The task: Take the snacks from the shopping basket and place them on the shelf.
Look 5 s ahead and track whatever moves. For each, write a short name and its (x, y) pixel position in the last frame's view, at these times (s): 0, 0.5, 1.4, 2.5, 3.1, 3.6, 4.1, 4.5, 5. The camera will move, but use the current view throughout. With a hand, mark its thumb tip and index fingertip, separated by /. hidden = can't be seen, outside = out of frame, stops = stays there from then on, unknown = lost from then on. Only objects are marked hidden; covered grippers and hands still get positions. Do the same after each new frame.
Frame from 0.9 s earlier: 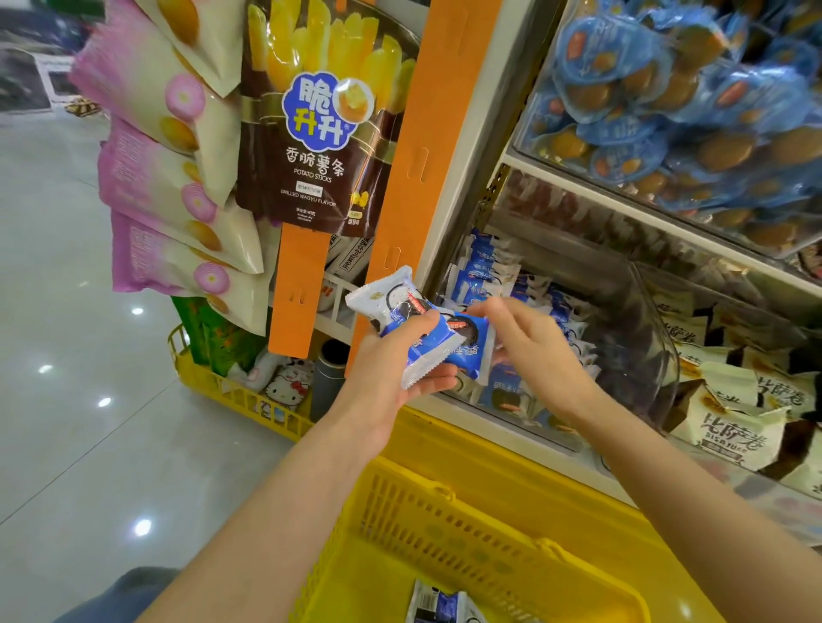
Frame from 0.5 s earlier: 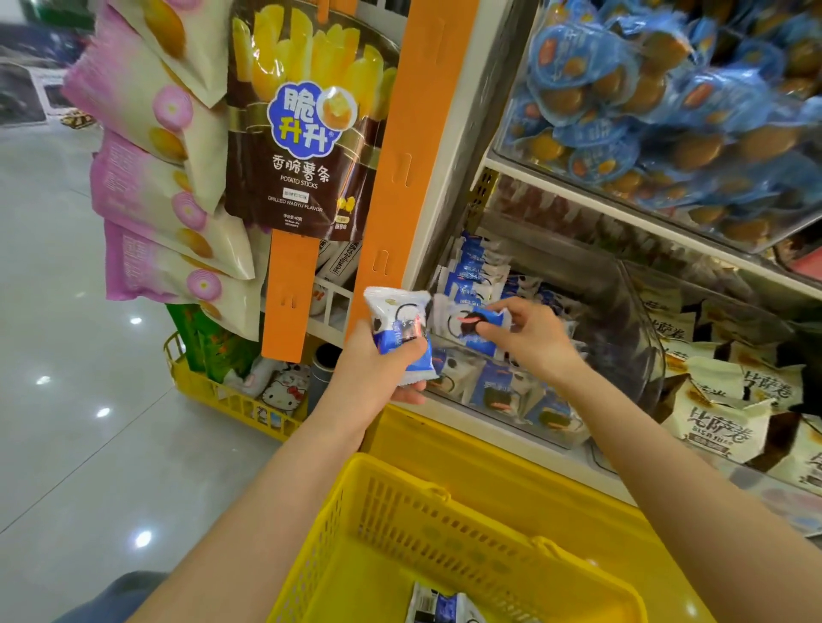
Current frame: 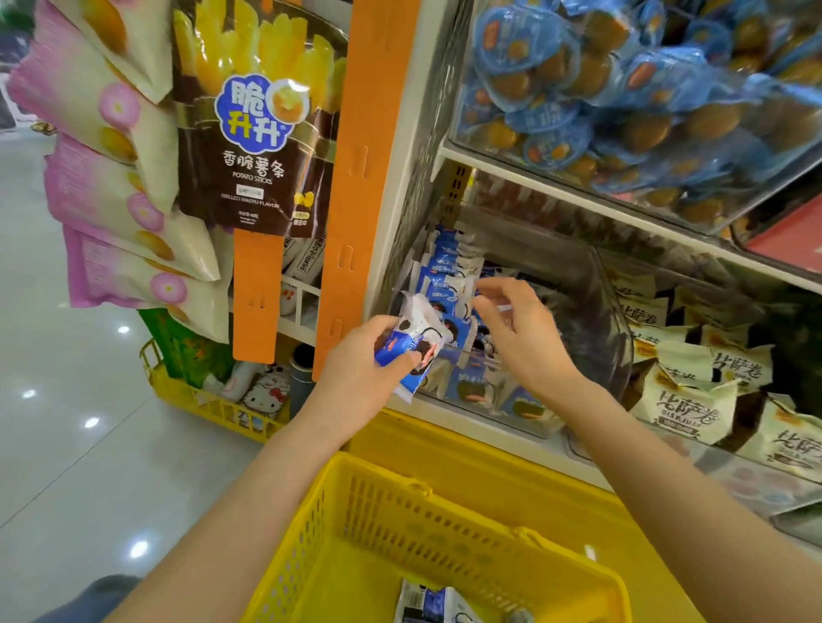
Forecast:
blue and white Oreo packet: (452, 321) hidden hidden hidden hidden hidden hidden (417, 311) (417, 311)
blue and white Oreo packet: (411, 343) (519, 275) (500, 261) hidden hidden hidden hidden hidden (533, 280)
blue and white Oreo packet: (416, 605) (416, 605) (416, 605) (429, 605) (408, 622) (399, 600) (373, 588) (404, 558) (477, 344)
blue and white Oreo packet: (453, 608) (453, 608) (453, 608) (453, 608) (453, 608) (444, 608) (427, 622) (465, 578) (576, 366)
blue and white Oreo packet: (518, 617) hidden hidden outside outside outside (384, 617) (418, 589) (495, 399)
left hand: (417, 346)/(407, 313) (483, 307)/(484, 251) (467, 318)/(468, 307) (425, 600)/(425, 585) outside/(406, 606) (426, 614)/(416, 593) (402, 594)/(385, 573) (432, 567)/(430, 554) (511, 382)/(496, 352)
right hand: (474, 295)/(471, 278) (526, 282)/(535, 298) (526, 252)/(529, 253) outside/(525, 621) outside (457, 591)/(449, 607) (424, 618)/outside (460, 574)/(474, 584) (573, 364)/(589, 349)

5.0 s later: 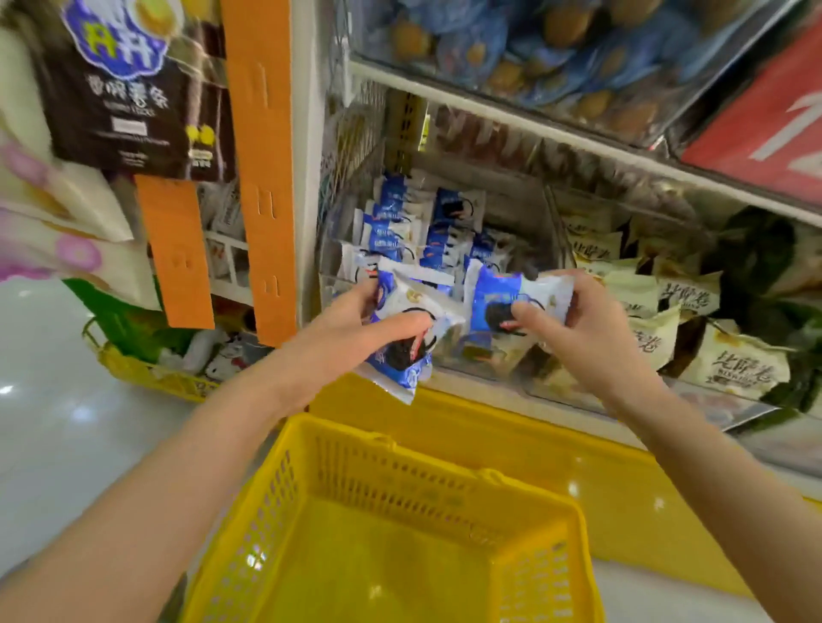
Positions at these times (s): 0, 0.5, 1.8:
blue and white Oreo packet: (405, 285) (316, 235) (389, 225)
blue and white Oreo packet: (514, 302) (460, 215) hidden
blue and white Oreo packet: (411, 337) (352, 285) (447, 230)
left hand: (433, 319)/(430, 293) (354, 262)/(345, 242) (410, 250)/(403, 237)
right hand: (511, 301)/(528, 284) (462, 209)/(480, 204) (445, 245)/(465, 212)

